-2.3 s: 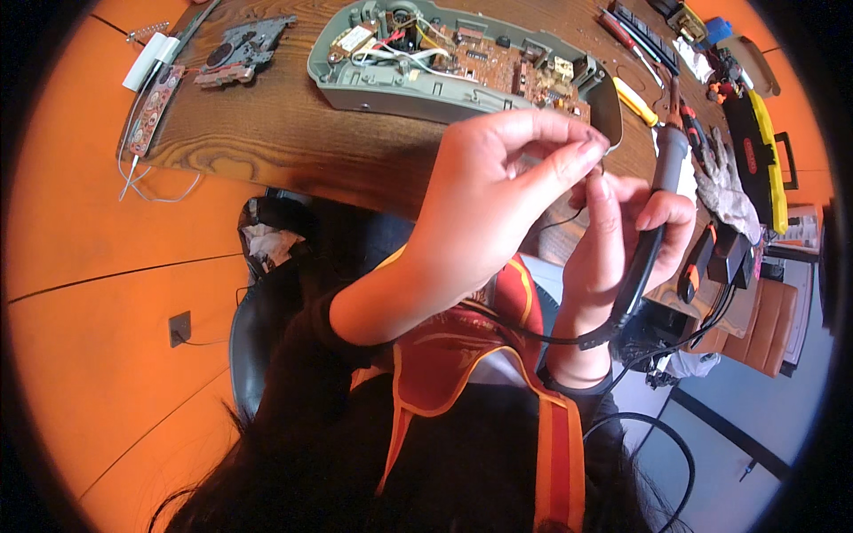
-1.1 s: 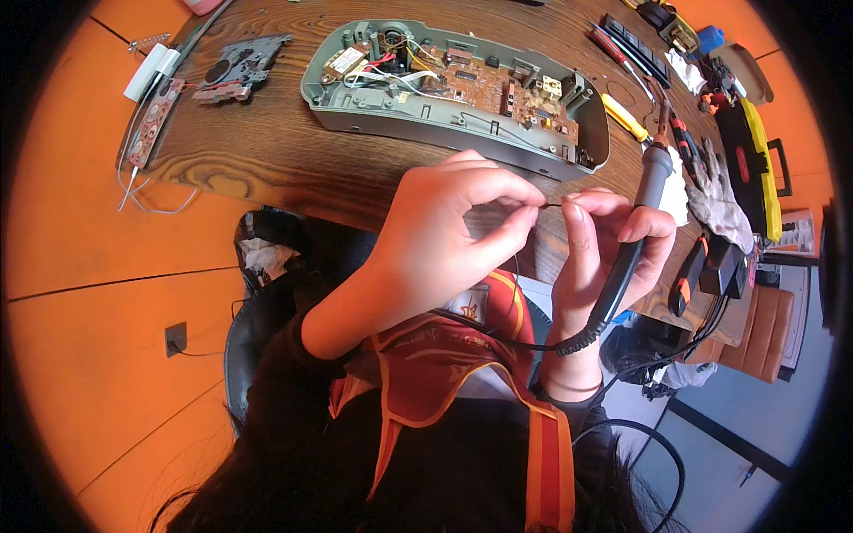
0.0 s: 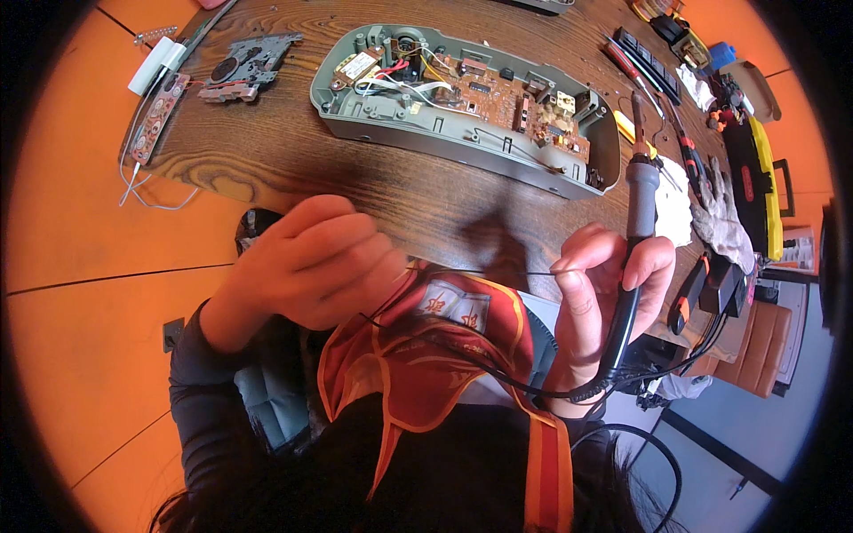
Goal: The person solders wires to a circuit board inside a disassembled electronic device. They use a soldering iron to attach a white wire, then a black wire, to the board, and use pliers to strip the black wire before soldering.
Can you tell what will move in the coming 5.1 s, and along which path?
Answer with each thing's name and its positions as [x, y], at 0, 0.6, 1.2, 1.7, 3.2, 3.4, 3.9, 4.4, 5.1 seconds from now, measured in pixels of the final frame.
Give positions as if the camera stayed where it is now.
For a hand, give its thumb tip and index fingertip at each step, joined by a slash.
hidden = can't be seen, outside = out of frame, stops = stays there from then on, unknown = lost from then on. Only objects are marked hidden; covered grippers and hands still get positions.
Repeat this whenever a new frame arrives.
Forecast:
grey and black soldering iron: [641, 213] [634, 209] [637, 178] [622, 157] [613, 147] [609, 146] [609, 144] stops
thin black wire: [480, 272] [473, 267] [369, 173] [423, 69] [495, 76] [499, 76] [515, 77] stops
left hand: [365, 270]/[383, 255] [495, 243]/[509, 197] [442, 144]/[437, 126] [436, 96]/[435, 83] [474, 85]/[470, 74] [474, 88]/[472, 74] [479, 101]/[477, 86] stops
right hand: [557, 274]/[631, 271] [550, 232]/[610, 257] [583, 234]/[623, 221] [675, 268]/[644, 154] [632, 130]/[627, 139] [632, 128]/[626, 139] [635, 125]/[621, 143] [636, 128]/[625, 136] [622, 147]/[631, 100]

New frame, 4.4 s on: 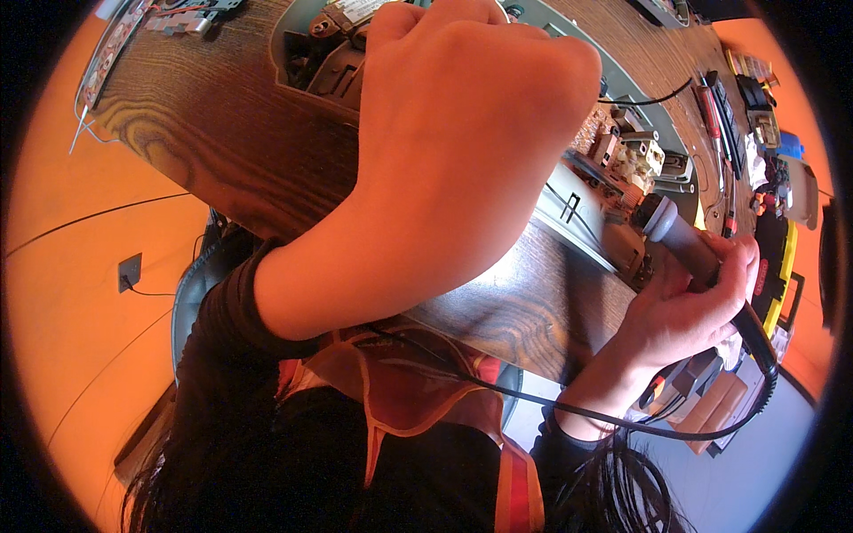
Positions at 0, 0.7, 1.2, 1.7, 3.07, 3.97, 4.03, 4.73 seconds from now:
left hand: [551, 112]/[562, 94] [547, 112]/[562, 92] [547, 111]/[560, 88] [547, 110]/[559, 86] [544, 107]/[560, 75] [543, 105]/[563, 71] [543, 105]/[564, 71] [464, 111]/[468, 38]
right hand: [726, 250]/[706, 243] [697, 253]/[744, 226] [701, 249]/[743, 226] [698, 252]/[732, 230] [709, 251]/[701, 257] [703, 241]/[698, 255] [704, 244]/[698, 254] [718, 258]/[701, 262]

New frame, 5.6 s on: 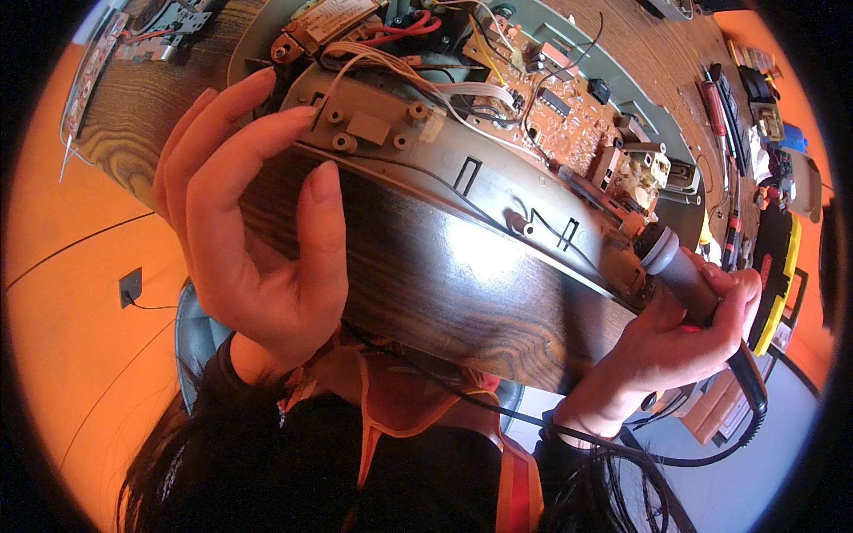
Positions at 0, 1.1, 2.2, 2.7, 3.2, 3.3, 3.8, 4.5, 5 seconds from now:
grey and black soldering iron: [681, 274] [685, 273] [696, 275] [701, 280] [762, 315] [775, 343] hidden hidden [722, 384]
thin black wire: [553, 72] [553, 72] [628, 97] hidden hidden hidden hidden hidden hidden
left hand: [293, 162]/[283, 95] [321, 164]/[323, 107] [534, 92]/[553, 72] [525, 140]/[537, 126] [547, 227]/[579, 212] [541, 265]/[588, 254] [481, 430]/[559, 435] [454, 499]/[518, 509] [519, 407]/[502, 396]
right hand: [718, 286]/[699, 282] [724, 280]/[715, 275] [703, 275]/[753, 273] [717, 279]/[728, 279] [726, 387]/[748, 300] [723, 384]/[747, 339] [606, 456]/[695, 489] [579, 524]/outside [612, 360]/[653, 384]

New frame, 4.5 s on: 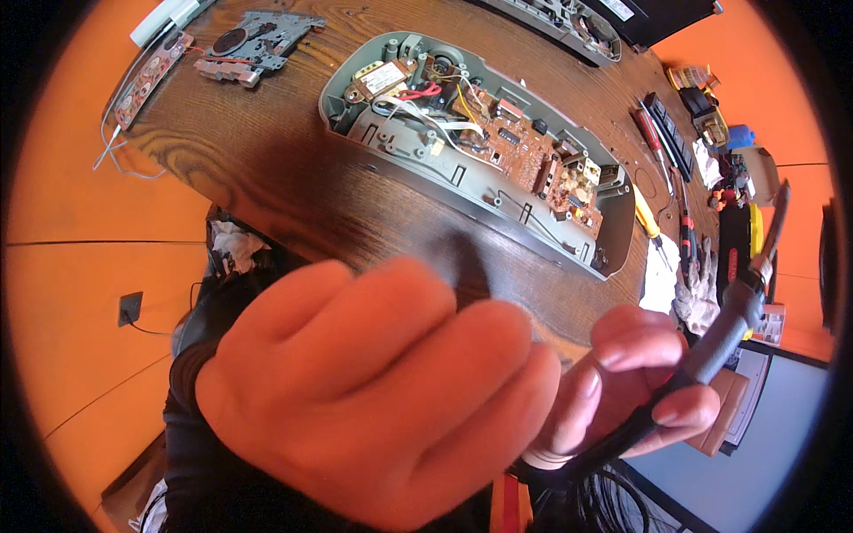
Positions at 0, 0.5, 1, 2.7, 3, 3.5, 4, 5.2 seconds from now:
grey and black soldering iron: [718, 340] [660, 258] [635, 223] [606, 288] [622, 217] [624, 200] [638, 188] [638, 188]
thin black wire: hidden hidden [418, 349] [417, 239] [427, 238] [434, 255] [509, 286] [498, 379]
left hand: [472, 379]/[523, 342] [507, 301]/[492, 282] [515, 346]/[515, 345] [432, 235]/[450, 263] [443, 237]/[455, 265] [451, 258]/[462, 283] [510, 303]/[524, 299] [525, 332]/[545, 323]
right hand: [583, 371]/[682, 398] [566, 268]/[600, 274] [597, 283]/[632, 197] [589, 277]/[605, 249] [606, 242]/[617, 227] [605, 221]/[628, 205] [615, 315]/[627, 299] [563, 334]/[542, 319]

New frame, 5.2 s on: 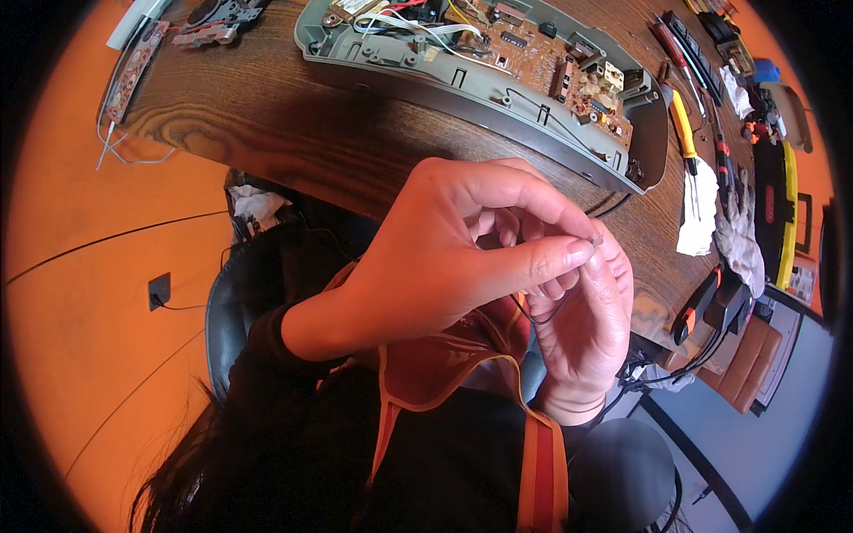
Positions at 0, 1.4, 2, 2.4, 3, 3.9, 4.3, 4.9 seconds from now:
thin black wire: [525, 310] [559, 323] [553, 255] hidden hidden [551, 279] [535, 245] [549, 263]
left hand: [554, 252]/[577, 241] [538, 255]/[559, 237] [509, 251]/[523, 247] [520, 315]/[510, 313] [352, 152]/[351, 141] [531, 249]/[531, 237] [492, 246]/[501, 236] [512, 276]/[525, 247]
right hand: [599, 254]/[572, 235] [563, 260]/[571, 252] [554, 276]/[560, 282] [628, 339]/[586, 358] [662, 290]/[643, 318] [594, 312]/[561, 307] [535, 274]/[553, 251] [534, 270]/[554, 255]

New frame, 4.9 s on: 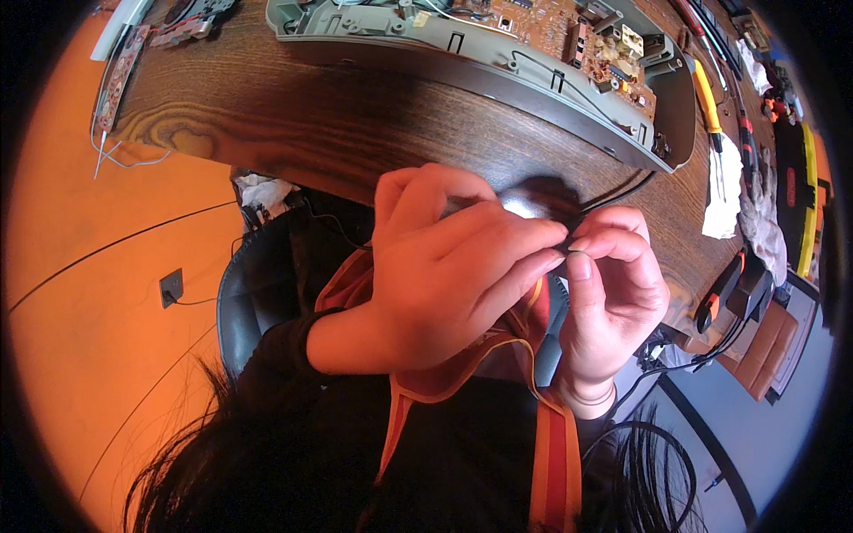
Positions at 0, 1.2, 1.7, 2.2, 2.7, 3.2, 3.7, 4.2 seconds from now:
thin black wire: [569, 252] [575, 276] [574, 277] [569, 275] [577, 256] [544, 262] [580, 265] [619, 268]
left hand: [528, 265]/[542, 234] [538, 280]/[545, 269] [535, 277]/[546, 266] [535, 278]/[545, 266] [551, 275]/[551, 275] [523, 277]/[524, 269] [529, 276]/[534, 273] [593, 272]/[605, 254]
right hand: [552, 259]/[575, 243] [574, 292]/[577, 273] [577, 281]/[573, 277] [575, 279]/[573, 271] [570, 274]/[589, 242] [554, 265]/[574, 254] [688, 245]/[711, 244] [608, 279]/[614, 196]

